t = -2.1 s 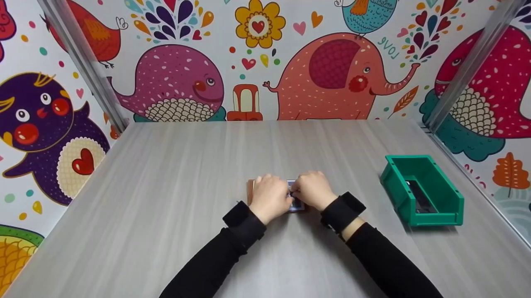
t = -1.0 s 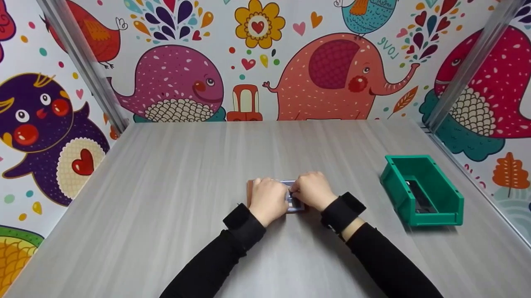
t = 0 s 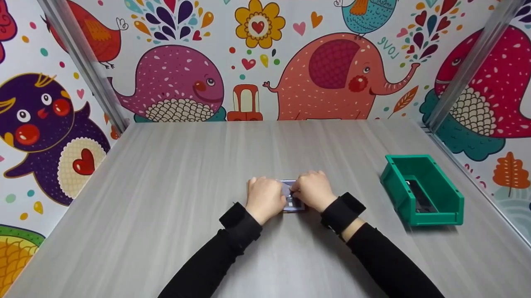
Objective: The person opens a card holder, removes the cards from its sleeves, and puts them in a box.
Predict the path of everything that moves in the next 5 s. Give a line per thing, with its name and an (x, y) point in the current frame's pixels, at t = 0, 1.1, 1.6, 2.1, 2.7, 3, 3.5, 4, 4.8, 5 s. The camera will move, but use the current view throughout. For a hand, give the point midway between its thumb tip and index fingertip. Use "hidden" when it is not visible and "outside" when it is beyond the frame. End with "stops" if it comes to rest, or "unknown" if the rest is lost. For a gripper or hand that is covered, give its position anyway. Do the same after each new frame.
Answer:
left hand: (278, 202) (262, 198) (256, 200) (253, 203) stops

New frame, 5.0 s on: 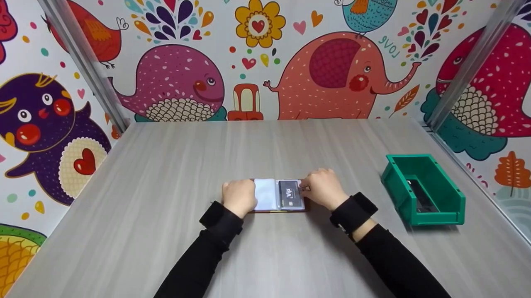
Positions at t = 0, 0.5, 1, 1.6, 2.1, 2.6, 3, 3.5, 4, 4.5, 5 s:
left hand: (251, 201) (251, 201) (252, 202) (251, 201) (267, 200) (273, 202) (276, 203) (278, 202) (279, 201) (278, 200) (272, 201)

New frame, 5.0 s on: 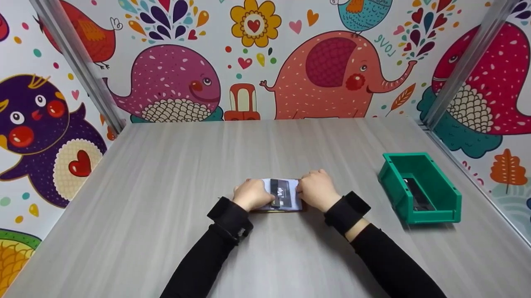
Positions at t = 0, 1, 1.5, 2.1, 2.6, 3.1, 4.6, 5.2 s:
black VIP card: (280, 193) (270, 191) (267, 187) (270, 182) (272, 179) (279, 178) (290, 177) (329, 162)
left hand: (269, 201) (258, 201) (255, 198) (256, 194) (258, 194) (265, 193) (272, 195) (259, 197)
right hand: (299, 199) (299, 199) (299, 198) (297, 197) (300, 193) (296, 189) (301, 191) (341, 176)

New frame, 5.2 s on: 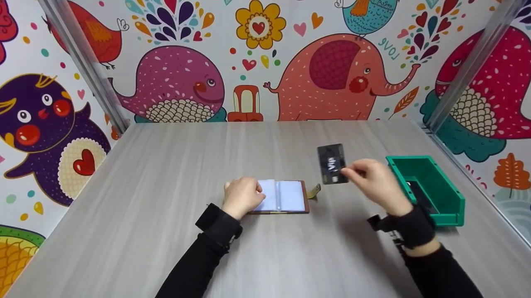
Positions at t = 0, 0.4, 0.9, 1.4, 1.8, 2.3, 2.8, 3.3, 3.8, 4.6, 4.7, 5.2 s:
black VIP card: (333, 164) (368, 159) (399, 158) (415, 165) (421, 172) (424, 180) (419, 197) stops
right hand: (344, 178) (380, 171) (410, 171) (427, 177) (434, 182) (441, 189) (437, 184) (410, 176) (368, 181) (314, 195) (310, 196) (300, 194)

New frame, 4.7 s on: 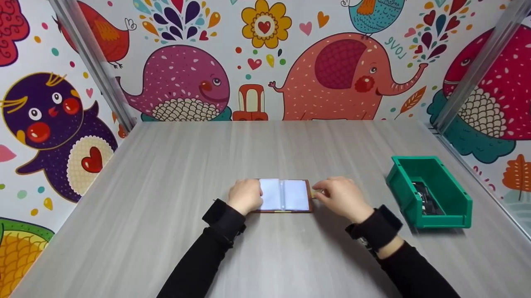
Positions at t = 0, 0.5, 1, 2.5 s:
right hand: (314, 196) (305, 193) stops

